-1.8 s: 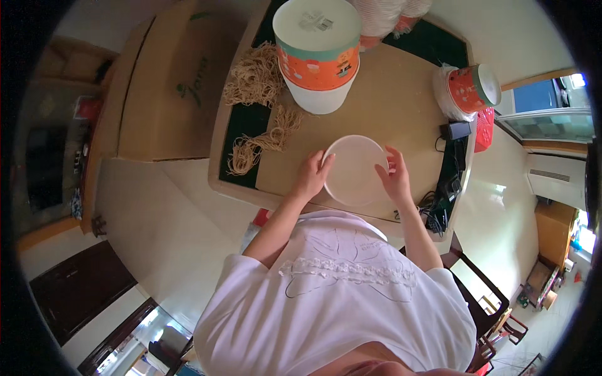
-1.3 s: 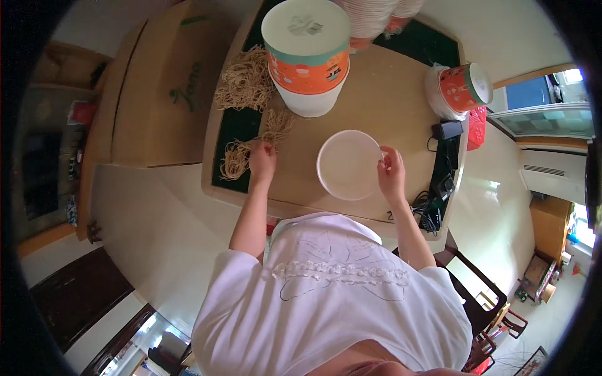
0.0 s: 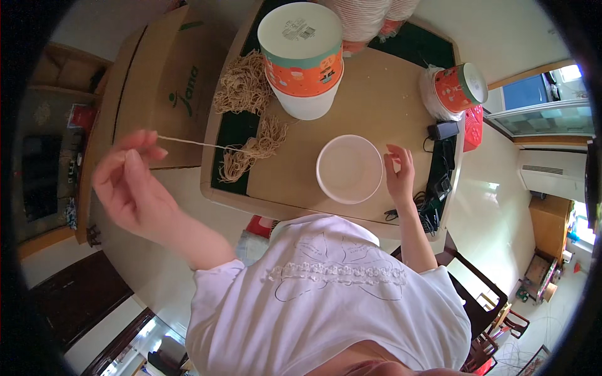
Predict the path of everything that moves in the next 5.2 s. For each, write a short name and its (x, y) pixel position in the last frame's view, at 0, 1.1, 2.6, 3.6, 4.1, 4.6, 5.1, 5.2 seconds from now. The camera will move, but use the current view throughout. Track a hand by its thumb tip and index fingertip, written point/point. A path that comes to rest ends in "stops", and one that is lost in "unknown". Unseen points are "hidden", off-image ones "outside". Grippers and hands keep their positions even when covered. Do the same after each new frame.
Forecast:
orange paper bucket with white interior: (350, 169) (350, 169) (348, 170) (339, 162) stops
single strand of tan twine: (196, 143) (363, 173) (400, 150) (393, 157) (389, 156) (385, 154) (387, 158) (387, 159)
left hand: (131, 153)/(125, 147) (341, 178)/(339, 175) (337, 143)/(330, 123) (306, 158)/(301, 158) (364, 316)/(387, 309) (303, 356)/(299, 348) outside outside
right hand: (386, 157)/(389, 148) (378, 171)/(386, 140) (410, 154)/(412, 154) (405, 159)/(405, 159) (409, 155)/(410, 155) (411, 175)/(413, 172) (420, 178)/(421, 176) (421, 179)/(422, 177)

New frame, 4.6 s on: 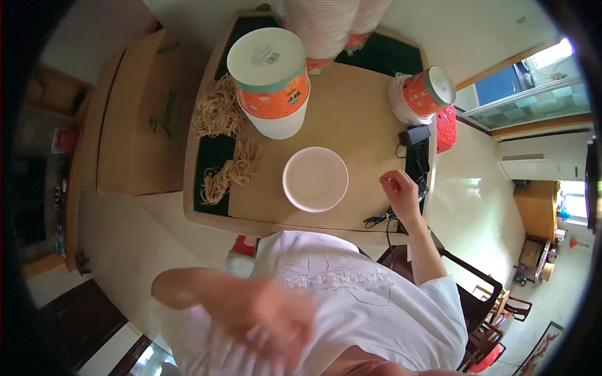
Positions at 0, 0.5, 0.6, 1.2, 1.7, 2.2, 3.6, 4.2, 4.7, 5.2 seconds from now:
orange paper bucket with white interior: (315, 180) (315, 180) (315, 180) (315, 180) (317, 195) (319, 205) (309, 194) stops
left hand: (291, 357)/(286, 350) outside outside (289, 198)/(275, 188) (294, 178)/(294, 169) (297, 180)/(299, 175) (307, 188)/(310, 183) (305, 189)/(315, 183) (305, 184)/(312, 179) (299, 181)/(310, 176)
right hand: (384, 182)/(386, 179) (393, 184)/(394, 182) (394, 185)/(395, 183) (363, 191)/(365, 188) (347, 171)/(349, 169) (314, 164)/(315, 164) (326, 192)/(325, 187) (328, 192)/(326, 187) (328, 183)/(328, 181) (321, 186)/(321, 182)

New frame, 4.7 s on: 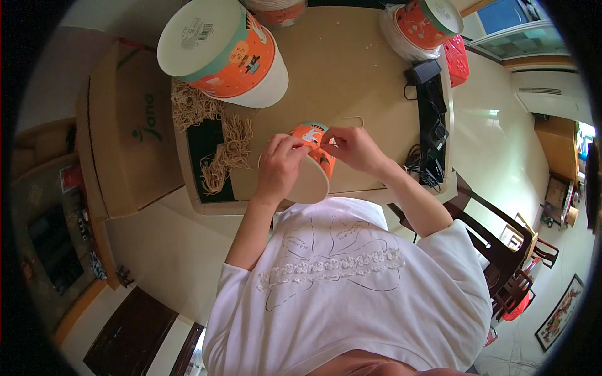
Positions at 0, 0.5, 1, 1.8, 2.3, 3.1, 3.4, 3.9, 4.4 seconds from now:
orange paper bucket with white interior: (307, 164) (303, 165) (304, 164) (304, 165) (306, 167) (290, 166) (294, 166) (296, 163) (288, 172)
single strand of tan twine: (356, 120) (355, 127) (355, 129) (353, 130) (352, 130) (341, 128) (346, 133) (350, 137) hidden
left hand: (300, 155)/(307, 149) (293, 154)/(303, 146) (295, 154)/(304, 146) (294, 155)/(304, 147) (301, 148)/(308, 136) (321, 153)/(320, 155) (302, 164)/(301, 160) (321, 154)/(318, 151) (323, 156)/(321, 151)
right hand: (327, 149)/(327, 145) (319, 154)/(318, 149) (319, 159)/(316, 154) (320, 158)/(316, 150) (319, 156)/(317, 142) (330, 151)/(331, 138) (337, 156)/(334, 145) (348, 153)/(345, 147) (290, 173)/(279, 168)

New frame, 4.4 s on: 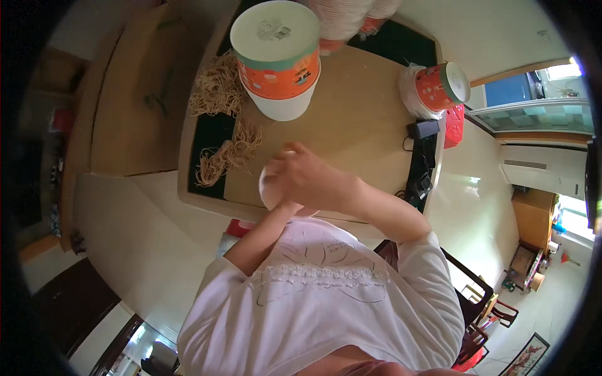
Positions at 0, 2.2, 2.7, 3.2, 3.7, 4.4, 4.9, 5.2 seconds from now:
orange paper bucket with white interior: (285, 186) (297, 180) (295, 180) (291, 186) stops
single strand of tan twine: hidden (315, 159) (306, 162) (296, 172) (300, 174) stops
left hand: (321, 180)/(320, 175) (325, 172)/(325, 170) (325, 176)/(323, 173) (316, 182)/(319, 190) (318, 185)/(320, 192) (324, 185)/(320, 189) stops
right hand: (299, 184)/(290, 177) (325, 194)/(322, 189) (326, 195)/(325, 188) (331, 195)/(328, 188) (328, 196)/(327, 192) (328, 200)/(329, 197) (334, 192)/(333, 188) (333, 184)/(331, 179)

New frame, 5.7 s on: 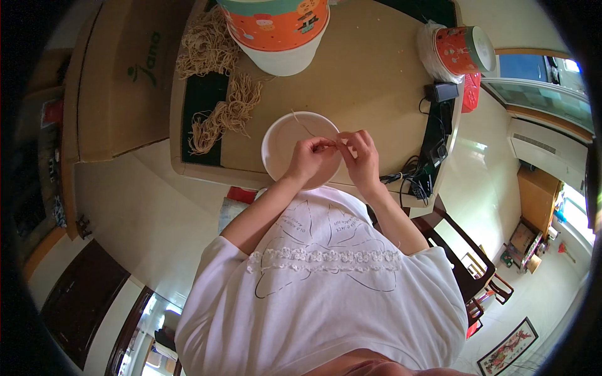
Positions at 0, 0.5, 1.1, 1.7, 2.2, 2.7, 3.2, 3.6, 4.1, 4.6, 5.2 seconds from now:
orange paper bucket with white interior: (301, 150) (305, 146) (308, 144) stops
single strand of tan twine: (309, 133) (317, 133) (318, 135) (321, 134) (322, 134) (325, 131) (325, 134) (320, 133) (335, 148) stops
left hand: (333, 148)/(334, 146) (335, 151)/(335, 150) (332, 147)/(338, 150) (336, 149)/(339, 151) (340, 149)/(344, 149) (345, 148)/(347, 145) (343, 151)/(344, 148) stops
right hand: (339, 146)/(339, 140) (342, 154)/(342, 148) (345, 153)/(344, 148) (349, 156)/(350, 150) (349, 152)/(349, 148) (356, 146)/(357, 144) (351, 147)/(355, 137) (347, 156)/(351, 144) (349, 158)/(352, 146) (354, 157)/(354, 148) (358, 155)/(359, 150)

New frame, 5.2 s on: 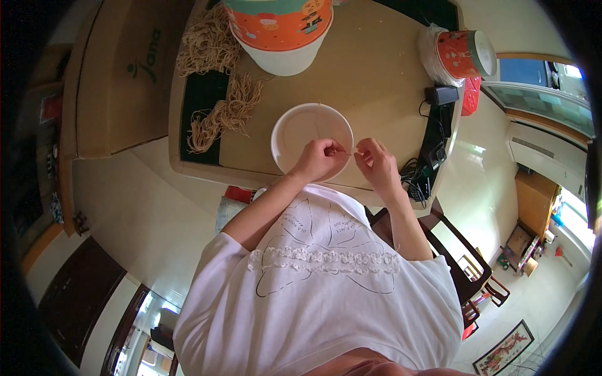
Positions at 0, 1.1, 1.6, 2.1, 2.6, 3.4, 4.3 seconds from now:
left hand: (344, 154)/(341, 152) (340, 153)/(339, 151) (338, 152)/(334, 149) (336, 149)/(332, 149) (338, 154)/(337, 149) (337, 152)/(333, 150) (332, 151)/(328, 146)
right hand: (358, 157)/(359, 151) (352, 156)/(353, 153) (350, 157)/(351, 151) (342, 157)/(345, 149) (344, 161)/(348, 148) (348, 159)/(348, 150) (350, 147)/(351, 143)

